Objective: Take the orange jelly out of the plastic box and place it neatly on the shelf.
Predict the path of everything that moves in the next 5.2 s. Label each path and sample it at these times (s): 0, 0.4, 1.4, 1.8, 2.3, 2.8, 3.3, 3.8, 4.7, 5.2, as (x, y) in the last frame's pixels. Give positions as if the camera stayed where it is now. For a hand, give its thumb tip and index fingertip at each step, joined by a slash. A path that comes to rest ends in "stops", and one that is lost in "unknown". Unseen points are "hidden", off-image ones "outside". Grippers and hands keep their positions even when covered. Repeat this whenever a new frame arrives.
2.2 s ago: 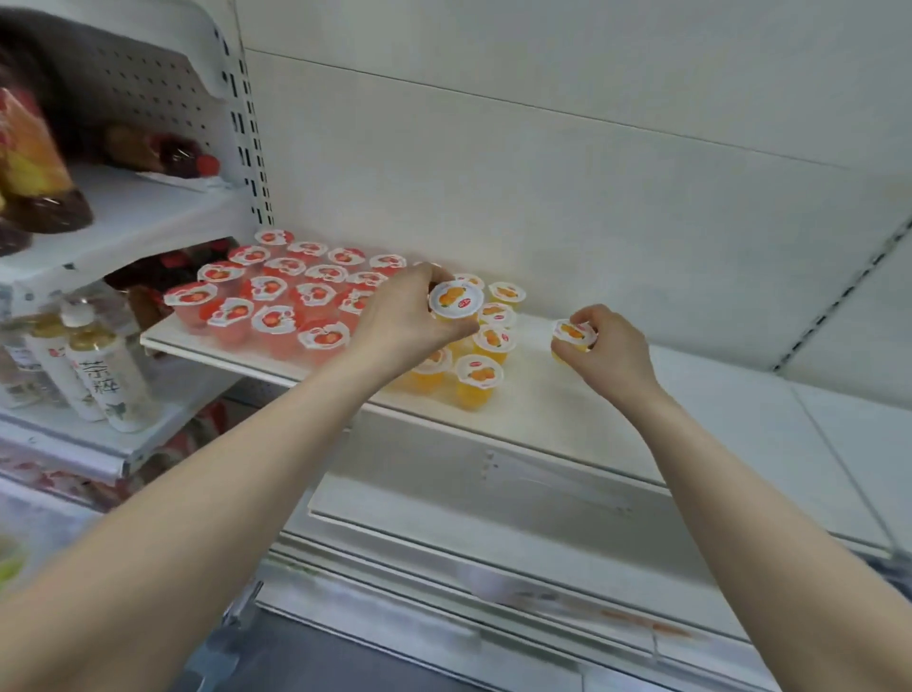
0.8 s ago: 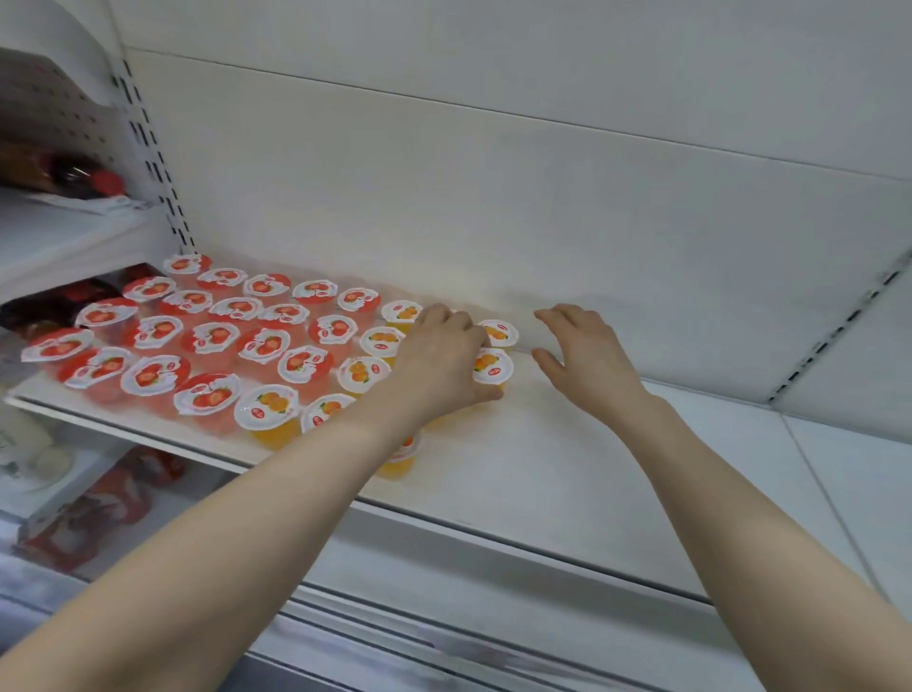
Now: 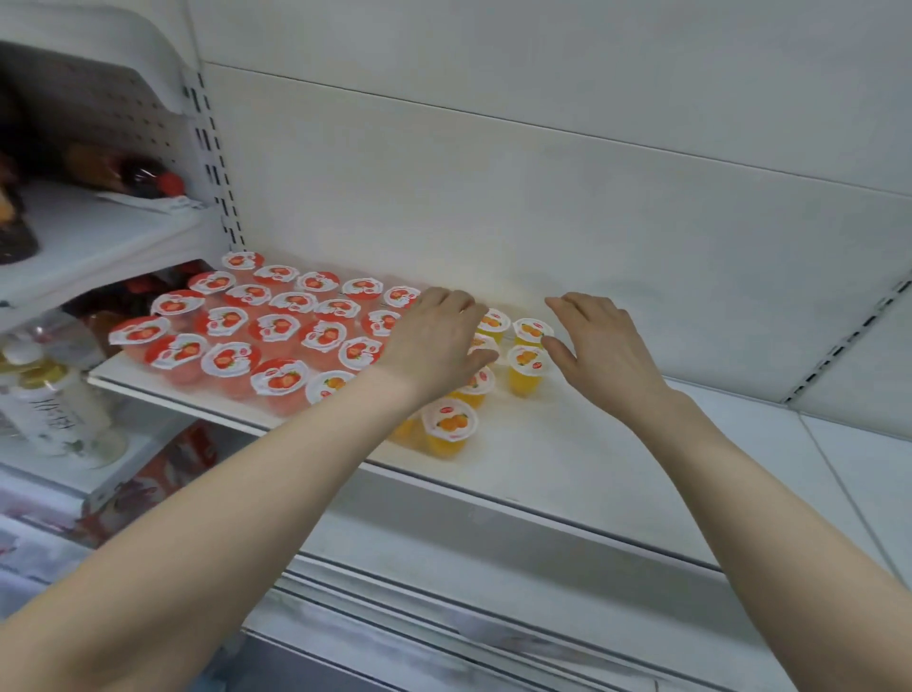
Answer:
orange jelly cup: hidden hidden hidden hidden hidden outside outside outside (453, 359) (534, 420)
orange jelly cup: hidden hidden hidden hidden hidden hidden outside outside (250, 379) (389, 380)
left hand: (496, 347)/(479, 308) (286, 376)/(275, 320) outside outside outside outside outside outside (277, 405)/(250, 338) (421, 408)/(390, 349)
right hand: (550, 342)/(557, 309) (383, 371)/(400, 328) outside outside outside outside outside outside (426, 382)/(464, 327) (516, 433)/(539, 402)

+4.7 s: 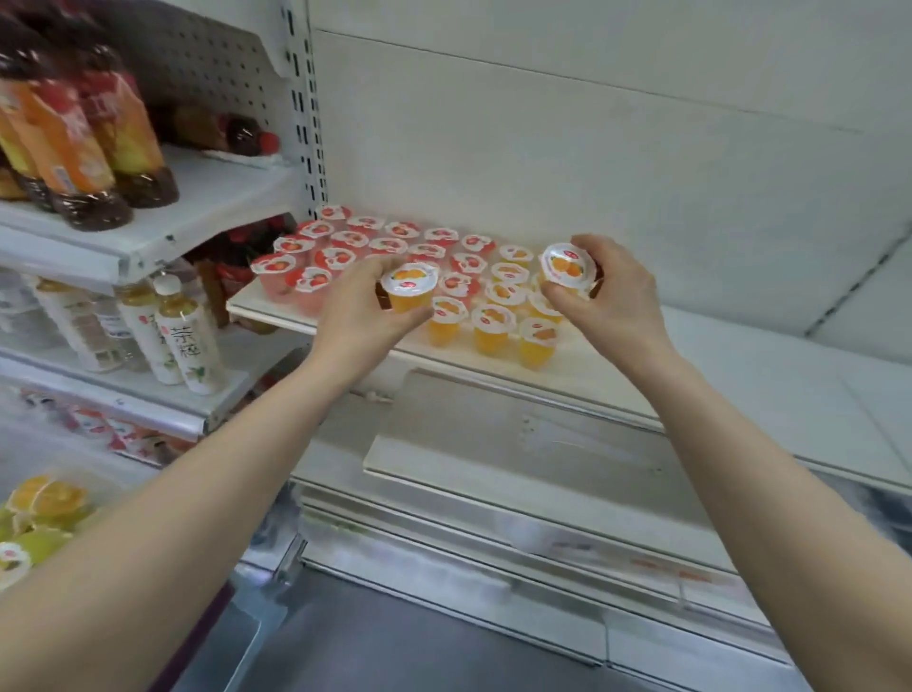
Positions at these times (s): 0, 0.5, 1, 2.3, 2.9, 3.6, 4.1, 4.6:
orange jelly cup: (566, 270) (608, 333) (593, 320) stops
orange jelly cup: (410, 284) (509, 289) (537, 300) (585, 350) stops
left hand: (433, 304)/(405, 254) (536, 311)/(508, 267) (565, 324)/(535, 277) (577, 353)/(542, 297) (294, 347)/(268, 297) outside outside outside
right hand: (546, 288)/(571, 247) (596, 343)/(612, 320) (587, 335)/(596, 313) (607, 292)/(607, 263) (389, 330)/(392, 289) (52, 479)/(61, 444) (35, 489)/(4, 488) (55, 497)/(24, 505)

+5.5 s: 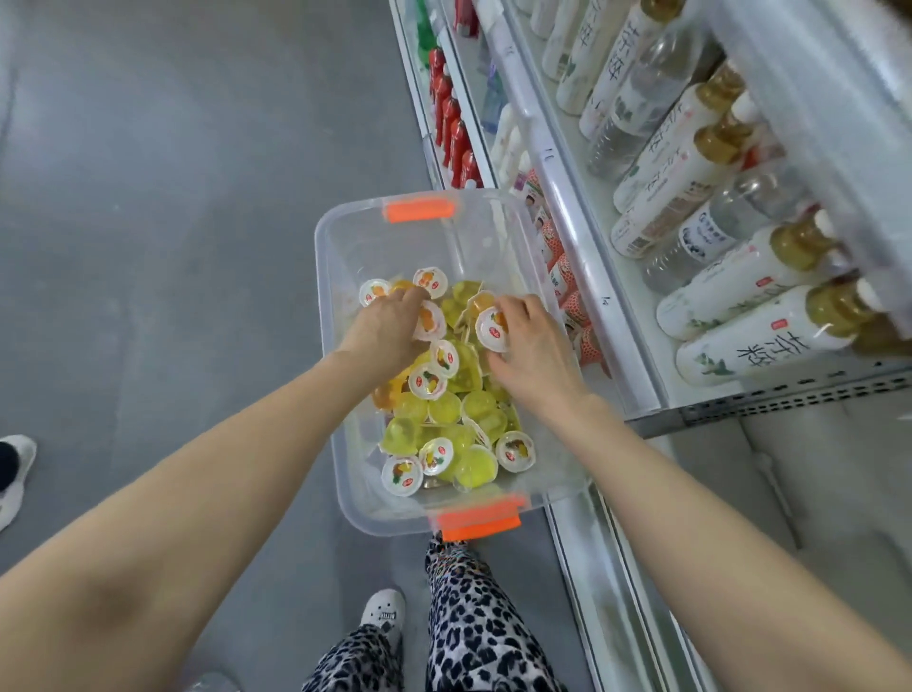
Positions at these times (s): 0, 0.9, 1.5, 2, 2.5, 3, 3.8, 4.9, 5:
orange jelly cup: (492, 325) outside hidden outside outside outside stops
orange jelly cup: (426, 321) outside hidden hidden hidden hidden hidden hidden hidden
left hand: (423, 342)/(422, 295) outside unknown
right hand: (489, 347)/(494, 303) outside unknown

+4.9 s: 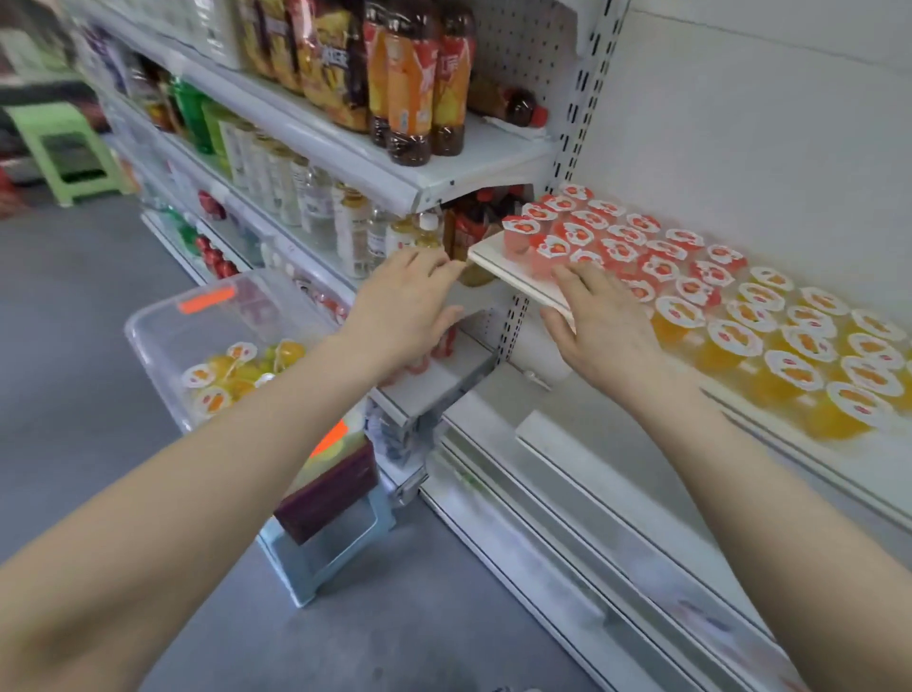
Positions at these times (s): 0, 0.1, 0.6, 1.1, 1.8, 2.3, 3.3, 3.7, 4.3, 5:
orange jelly cup: hidden hidden hidden hidden (261, 347) (262, 348) (367, 333) (539, 353) outside outside
orange jelly cup: hidden hidden hidden hidden hidden (235, 378) (281, 356) (431, 372) (815, 392) (883, 411)
left hand: (456, 309)/(453, 263) (401, 319)/(398, 273) (247, 397)/(237, 369) (197, 379)/(186, 359) (223, 371)/(221, 360) (221, 402)/(224, 385) (301, 368)/(277, 335) (461, 390)/(430, 360) (859, 424)/(819, 359) (905, 431)/(889, 382)
right hand: (548, 306)/(561, 267) (495, 314)/(507, 279) (322, 359)/(326, 339) (246, 359)/(232, 342) (251, 347)/(247, 344) (258, 356)/(252, 338) (347, 343)/(350, 304) (517, 368)/(539, 341) outside outside

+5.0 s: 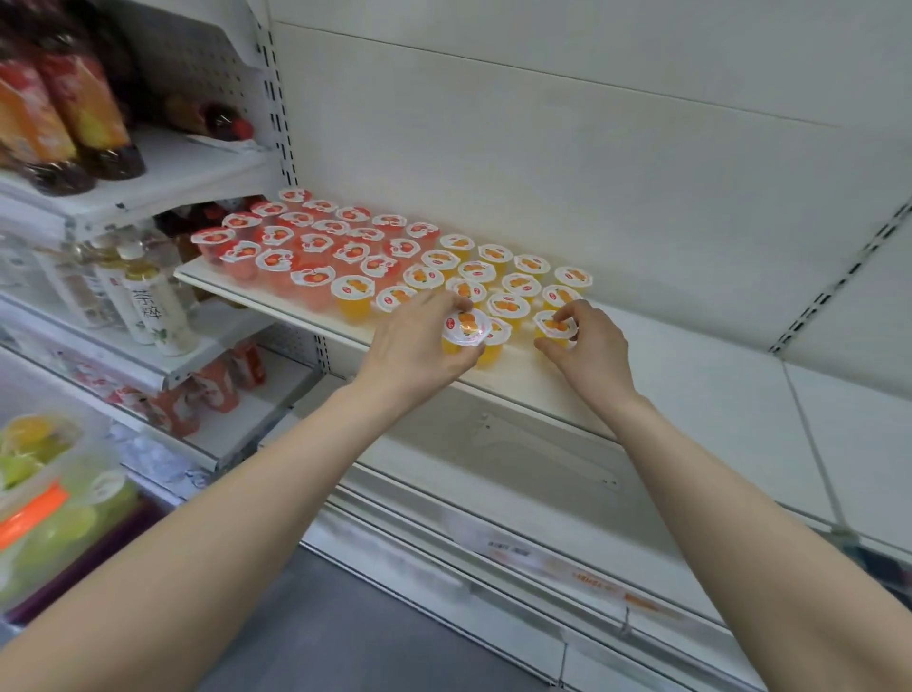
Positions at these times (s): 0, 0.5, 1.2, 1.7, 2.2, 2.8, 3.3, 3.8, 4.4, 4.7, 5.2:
orange jelly cup: (465, 331) (537, 348) stops
orange jelly cup: hidden hidden hidden hidden hidden hidden hidden hidden outside outside (21, 456)
left hand: (480, 343)/(470, 307) (552, 365)/(534, 329) (535, 383)/(529, 340) (514, 344)/(500, 308) (279, 329)/(267, 287) outside outside outside outside outside outside
right hand: (539, 342)/(556, 323) (562, 345)/(572, 312) (600, 316)/(603, 299) (570, 297)/(574, 276) (382, 309)/(397, 285) (22, 431)/(43, 393) outside outside outside outside (47, 455)/(21, 441)

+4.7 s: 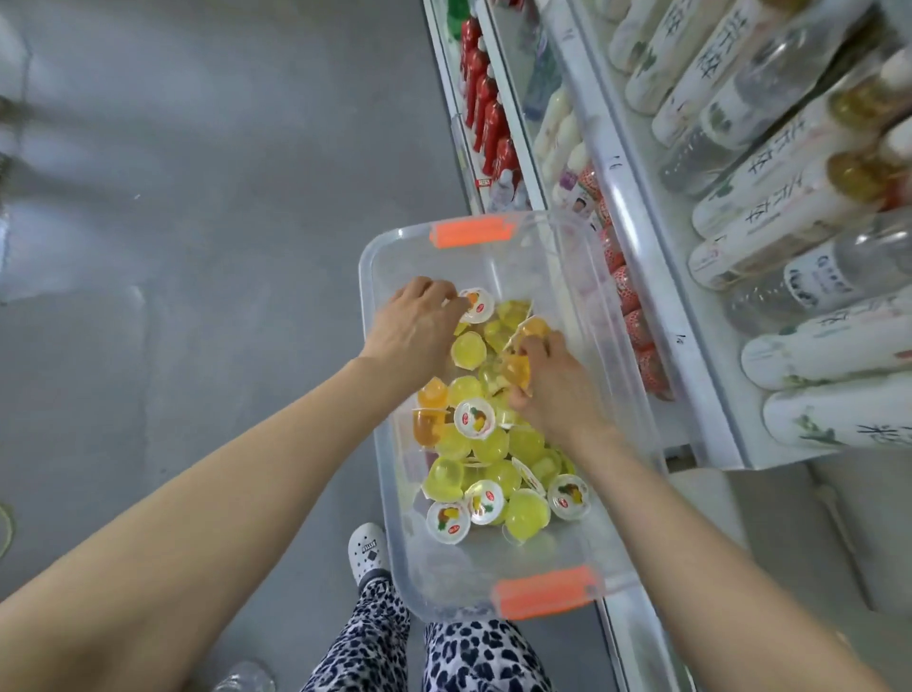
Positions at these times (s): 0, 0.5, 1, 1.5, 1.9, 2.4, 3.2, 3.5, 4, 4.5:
orange jelly cup: (516, 370) (532, 387) (537, 413) (664, 632) outside hidden hidden hidden hidden hidden
orange jelly cup: (475, 305) (481, 313) (487, 321) (548, 440) outside hidden hidden hidden hidden hidden
left hand: (454, 335)/(465, 297) (475, 311)/(491, 298) (485, 345)/(485, 304) (552, 483)/(572, 424) outside unknown
right hand: (514, 393)/(523, 357) (547, 412)/(534, 369) (543, 433)/(540, 383) (618, 572)/(679, 539) outside unknown

